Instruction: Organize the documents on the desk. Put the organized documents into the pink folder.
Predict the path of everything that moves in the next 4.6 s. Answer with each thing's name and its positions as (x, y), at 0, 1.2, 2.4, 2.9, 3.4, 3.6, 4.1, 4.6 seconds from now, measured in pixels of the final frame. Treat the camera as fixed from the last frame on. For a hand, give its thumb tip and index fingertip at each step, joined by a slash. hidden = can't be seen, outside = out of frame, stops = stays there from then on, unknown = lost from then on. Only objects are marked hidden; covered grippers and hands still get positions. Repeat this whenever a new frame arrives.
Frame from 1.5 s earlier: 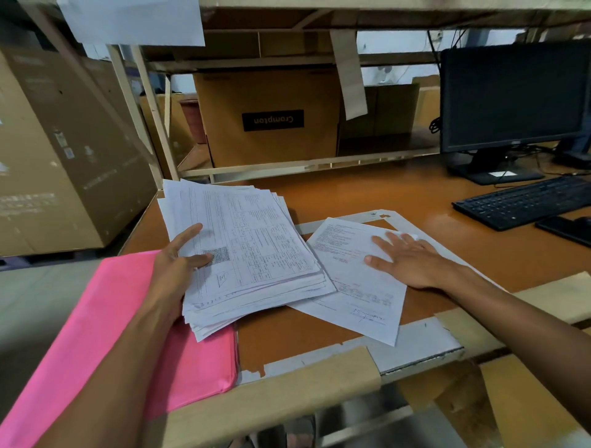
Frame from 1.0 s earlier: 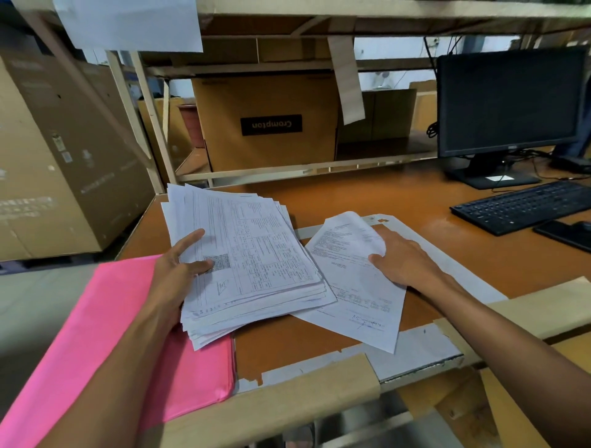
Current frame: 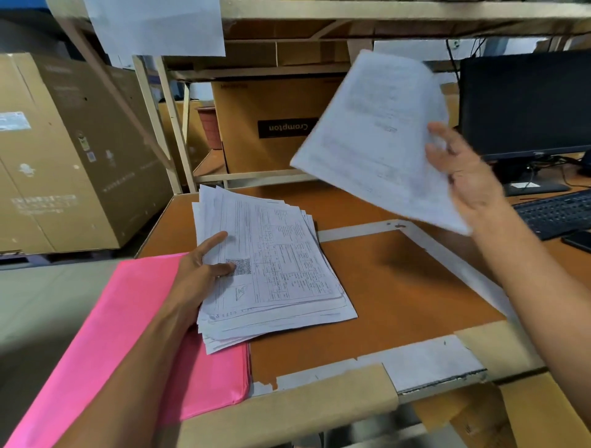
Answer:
stack of printed documents: (266, 266) (300, 223) (317, 165) (317, 160) (321, 163) (322, 184) (321, 179) (320, 171)
left hand: (233, 259)/(222, 231) (265, 222)/(228, 169) (278, 164)/(231, 114) (278, 167)/(229, 126) (279, 162)/(235, 113) (280, 185)/(245, 140) (280, 185)/(248, 135) (271, 189)/(245, 131)
right hand: (419, 155)/(422, 133) (339, 190)/(351, 153) (373, 142)/(400, 102) (374, 154)/(396, 118) (374, 154)/(394, 117) (367, 184)/(383, 148) (368, 182)/(386, 143) (373, 169)/(390, 132)

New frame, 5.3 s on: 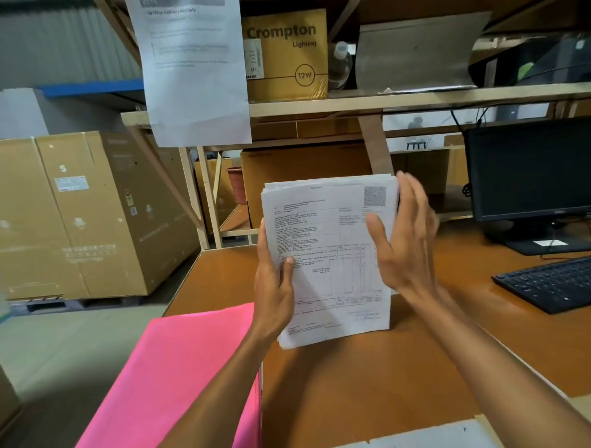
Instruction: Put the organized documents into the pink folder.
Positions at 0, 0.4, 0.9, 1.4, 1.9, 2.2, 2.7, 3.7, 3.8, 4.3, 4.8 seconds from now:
stack of printed documents: (331, 259) (332, 264) (330, 266) (329, 264) (329, 263) (330, 263) (330, 265) (326, 233) (329, 251) (330, 257) (328, 245)
left hand: (293, 255)/(263, 221) (293, 255)/(262, 221) (294, 256)/(261, 222) (294, 255)/(264, 222) (293, 255)/(264, 220) (290, 255)/(263, 220) (291, 255)/(263, 223) (281, 234)/(247, 196) (285, 246)/(256, 208) (283, 258)/(260, 224) (282, 248)/(261, 215)
right hand: (369, 212)/(399, 174) (306, 191)/(315, 155) (284, 209)/(290, 163) (315, 201)/(322, 170) (339, 195)/(348, 156) (325, 198)/(332, 160) (278, 214)/(280, 172) (380, 223)/(399, 189) (380, 241)/(398, 209) (376, 257)/(389, 226) (382, 247)/(391, 217)

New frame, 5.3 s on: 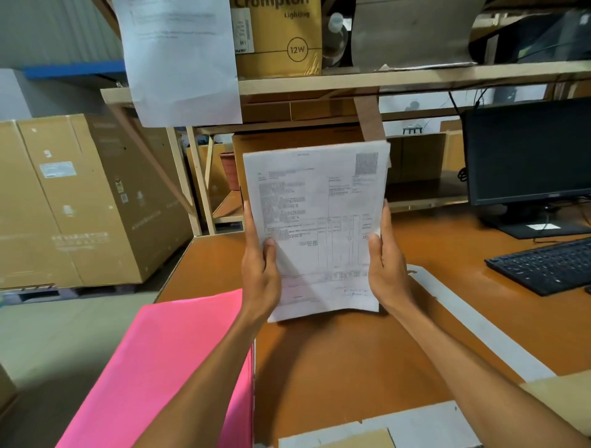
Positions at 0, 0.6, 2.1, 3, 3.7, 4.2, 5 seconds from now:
stack of printed documents: (319, 231) (316, 235) (337, 264) (349, 259) (347, 275) (350, 273) (352, 272)
pink zip folder: (166, 369) (166, 369) (162, 390) (214, 344) stops
left hand: (268, 238)/(243, 204) (270, 247)/(250, 212) (250, 321)/(231, 337) (265, 319)/(257, 322) (285, 324)/(267, 328) (265, 329)/(268, 330) (277, 327)/(264, 323)
right hand: (371, 235)/(384, 204) (363, 245)/(374, 212) (361, 273)/(368, 244) (375, 268)/(384, 242) (367, 276)/(365, 251) (369, 275)/(367, 250) (372, 274)/(369, 251)

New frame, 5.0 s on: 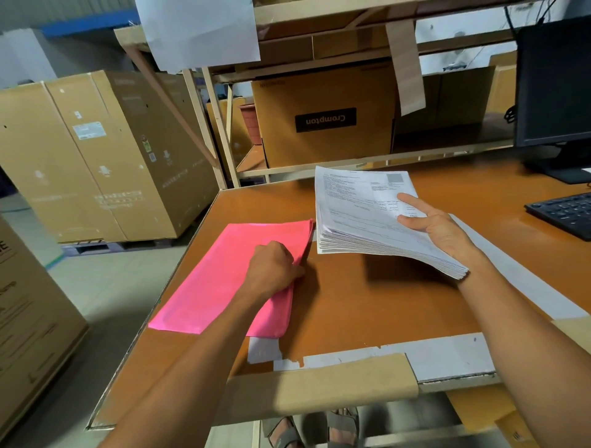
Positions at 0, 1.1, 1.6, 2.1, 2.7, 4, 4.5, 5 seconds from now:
stack of printed documents: (377, 217) (380, 218) (404, 266) (363, 245) (351, 264) (345, 265) (348, 263) (351, 266)
pink zip folder: (240, 277) (239, 280) (233, 277) (236, 284) (236, 289) (259, 278) (273, 280) (290, 280)
left hand: (301, 268)/(289, 265) (296, 279)/(288, 276) (285, 263)/(283, 268) (285, 245)/(287, 234) (282, 293)/(294, 279) (305, 253)/(301, 258) (319, 249)/(322, 257) (332, 242)/(336, 239)
right hand: (397, 219)/(396, 196) (400, 219)/(396, 200) (414, 247)/(401, 227) (376, 236)/(365, 223) (369, 246)/(360, 236) (348, 256)/(345, 231) (337, 260)/(347, 212) (348, 239)/(345, 217)

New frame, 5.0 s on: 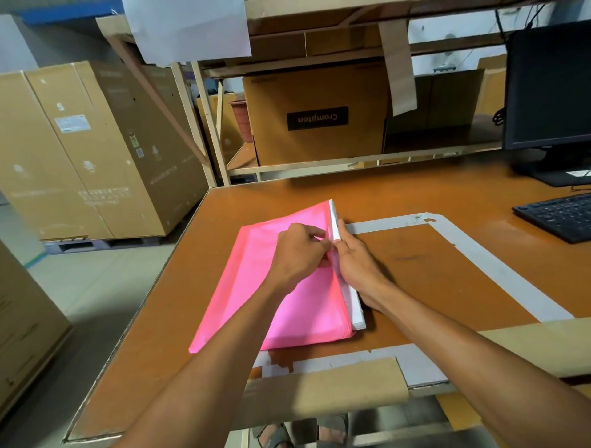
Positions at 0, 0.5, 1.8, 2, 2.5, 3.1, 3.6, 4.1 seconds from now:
pink zip folder: (280, 282) (292, 285) (305, 297) (303, 298) (298, 287) (297, 274) stops
left hand: (323, 244)/(327, 240) (323, 241)/(330, 248) (334, 234)/(328, 217) (334, 235)/(330, 219) (330, 234)/(327, 220) (344, 255)/(338, 239) (341, 258)/(338, 241) (342, 261)/(339, 244)
right hand: (340, 240)/(337, 218) (339, 254)/(321, 239) (343, 219)/(340, 225) (348, 214)/(347, 219) (357, 243)/(352, 251) (355, 233)/(356, 241) (391, 307)/(390, 309) (388, 316)/(391, 323)

